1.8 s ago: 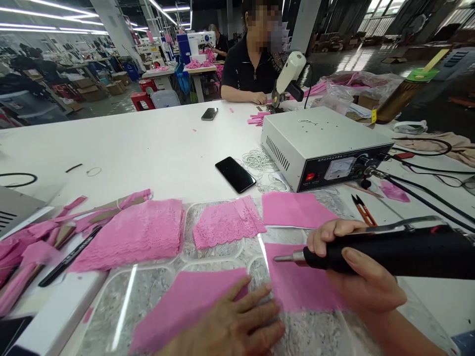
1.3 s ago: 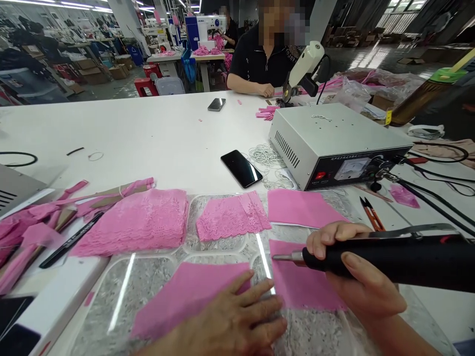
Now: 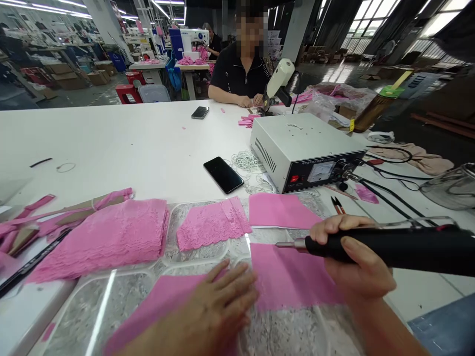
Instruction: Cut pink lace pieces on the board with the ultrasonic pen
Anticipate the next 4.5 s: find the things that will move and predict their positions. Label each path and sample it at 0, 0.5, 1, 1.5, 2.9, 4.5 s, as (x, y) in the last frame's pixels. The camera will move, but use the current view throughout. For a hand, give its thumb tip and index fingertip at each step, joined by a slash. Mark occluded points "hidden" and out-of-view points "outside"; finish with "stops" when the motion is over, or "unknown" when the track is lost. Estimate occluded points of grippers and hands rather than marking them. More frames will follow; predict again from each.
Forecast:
black ultrasonic pen: (390, 248) (374, 242) (414, 244) (405, 247) outside outside
left hand: (248, 318)/(262, 294) (248, 285)/(259, 267) (249, 284)/(260, 265) (250, 285)/(262, 265) (249, 281)/(264, 260) (250, 284)/(270, 262)
right hand: (343, 237)/(343, 232) (330, 233)/(330, 228) (360, 231)/(361, 227) (357, 233)/(357, 231) (436, 262)/(438, 257) outside

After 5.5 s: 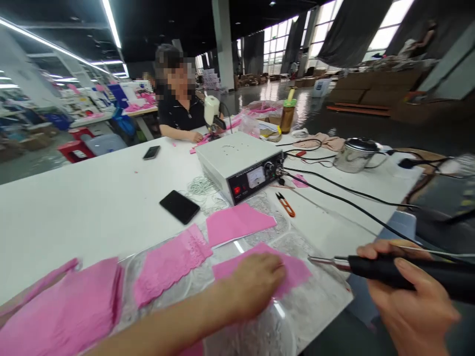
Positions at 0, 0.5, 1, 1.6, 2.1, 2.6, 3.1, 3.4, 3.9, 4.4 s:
black ultrasonic pen: (416, 274) (372, 285) (321, 297) stops
lined pink lace piece: (189, 349) (189, 349) (189, 349) (189, 349) (180, 353) outside (66, 322) hidden hidden hidden
lined pink lace piece: (260, 269) (260, 301) outside outside outside outside outside outside stops
sheer pink lace piece: (172, 262) (172, 262) (172, 262) (172, 262) (172, 262) (172, 262) (172, 262) (172, 262) (169, 265) (164, 271)
left hand: (271, 287)/(285, 282) (289, 278)/(287, 280) outside outside outside outside outside outside (148, 296)/(143, 299) (145, 294)/(139, 296)

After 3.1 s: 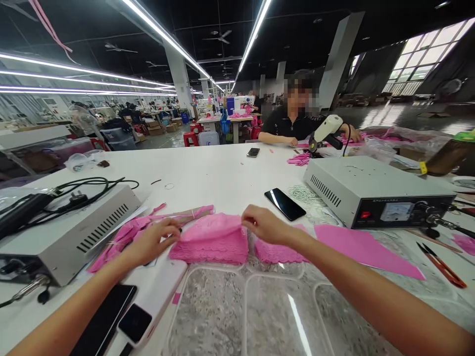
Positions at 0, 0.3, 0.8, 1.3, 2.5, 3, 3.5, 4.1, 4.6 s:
sheer pink lace piece: (281, 249) (281, 249) (283, 238) (282, 239) (283, 239) (290, 243) (297, 309) (286, 314) (299, 311)
sheer pink lace piece: hidden hidden hidden hidden hidden hidden (281, 248) (281, 248) (286, 240)
left hand: (182, 232)/(179, 238) (227, 256)/(227, 258) (264, 250)/(259, 250) (268, 247)/(261, 245) (247, 246)/(253, 251) (252, 251)/(257, 256) (245, 289)/(255, 294) (237, 297)/(240, 305) (257, 266)/(256, 273)
right hand: (248, 220)/(246, 225) (277, 242)/(272, 245) (296, 252)/(287, 252) (290, 255)/(286, 254) (311, 247)/(296, 239) (331, 256)/(313, 248) (315, 285)/(291, 272) (287, 255)/(277, 253) (282, 256)/(284, 265)

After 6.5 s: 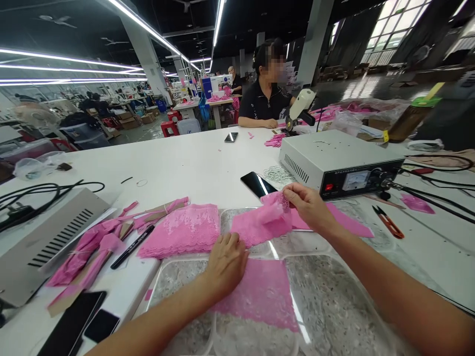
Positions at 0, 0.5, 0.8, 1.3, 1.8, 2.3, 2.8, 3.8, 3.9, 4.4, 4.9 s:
sheer pink lace piece: (260, 292) (260, 292) (260, 292) (260, 292) (260, 292) (260, 292) (260, 292) (260, 290) (253, 289) (252, 296) (241, 290)
sheer pink lace piece: (266, 216) (285, 211) (319, 219) (366, 280) (372, 281) (373, 290) (369, 295) (375, 286) stops
plain pink lining piece: (343, 221) (343, 221) (343, 221) (343, 221) (343, 221) (343, 221) (343, 221) (343, 221) (343, 221) (343, 221) (307, 216)
left hand: (243, 251)/(242, 252) (297, 239)/(281, 230) (286, 223)/(284, 227) (313, 279)/(316, 281) (314, 268)/(317, 265) (329, 317)/(322, 318) (329, 297)/(327, 302) (257, 283)/(267, 284) (239, 296)/(251, 292) (241, 288)/(249, 292) (302, 223)/(300, 216)
right hand: (280, 191)/(282, 201) (303, 196)/(301, 204) (349, 202)/(342, 208) (402, 283)/(402, 300) (404, 281)/(401, 296) (406, 298)/(398, 290) (404, 298)/(392, 294) (357, 324)/(335, 314) (320, 326)/(303, 327) (322, 276)/(312, 281) (334, 222)/(326, 222)

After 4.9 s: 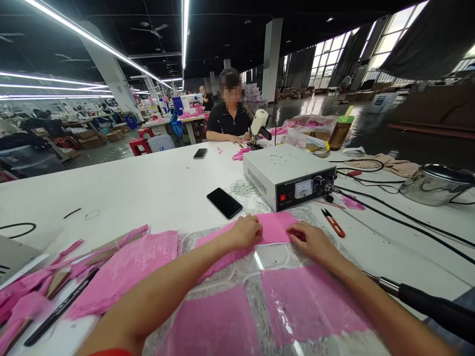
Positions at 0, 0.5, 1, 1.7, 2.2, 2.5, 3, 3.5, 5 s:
sheer pink lace piece: (212, 324) (212, 324) (212, 324) (212, 324) (212, 324) hidden hidden hidden outside
plain pink lining piece: (275, 227) (274, 226) (278, 225) (319, 294) (339, 294) (306, 280) (310, 281) (320, 294) (282, 325)
plain pink lining piece: (217, 247) (217, 247) (217, 247) (217, 247) (217, 247) (217, 247) (217, 247) (217, 247) (206, 344)
left hand: (265, 238)/(263, 231) (267, 236)/(265, 230) (267, 231)/(262, 231) (290, 303)/(290, 317) (325, 310)/(323, 309) (367, 323)/(358, 305) (352, 300)/(354, 317) (348, 286)/(354, 299) outside
right hand: (291, 234)/(286, 234) (291, 231)/(287, 233) (299, 232)/(292, 231) (371, 310)/(357, 304) (386, 312)/(370, 302) (386, 309)/(368, 299) (387, 309)/(371, 301) (391, 316)/(383, 301) outside

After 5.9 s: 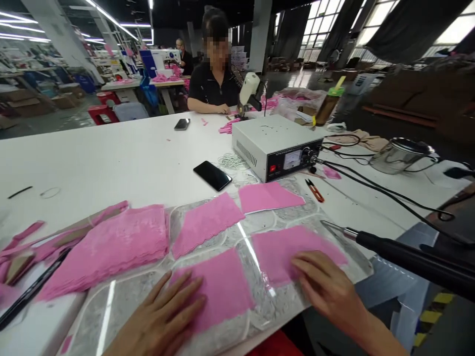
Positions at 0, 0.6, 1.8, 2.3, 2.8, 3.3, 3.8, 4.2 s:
black ultrasonic pen: (416, 260) (416, 260) (416, 260) (416, 260) (416, 260) (416, 260) (416, 260) (428, 270)
plain pink lining piece: (214, 287) (235, 292) (235, 292) (235, 292) hidden hidden hidden hidden
left hand: (186, 330)/(204, 302) (266, 265)/(272, 275) (276, 271)/(278, 273) (265, 262)/(270, 272) (264, 264)/(264, 273) (272, 269)/(291, 260) (273, 265)/(290, 261) (314, 261)/(335, 259)
right hand: (303, 271)/(289, 265) (351, 257)/(340, 249) (346, 261)/(338, 249) (349, 258)/(340, 250) (357, 257)/(344, 250) (358, 266)/(340, 251) (359, 266)/(346, 258) (384, 252)/(421, 242)

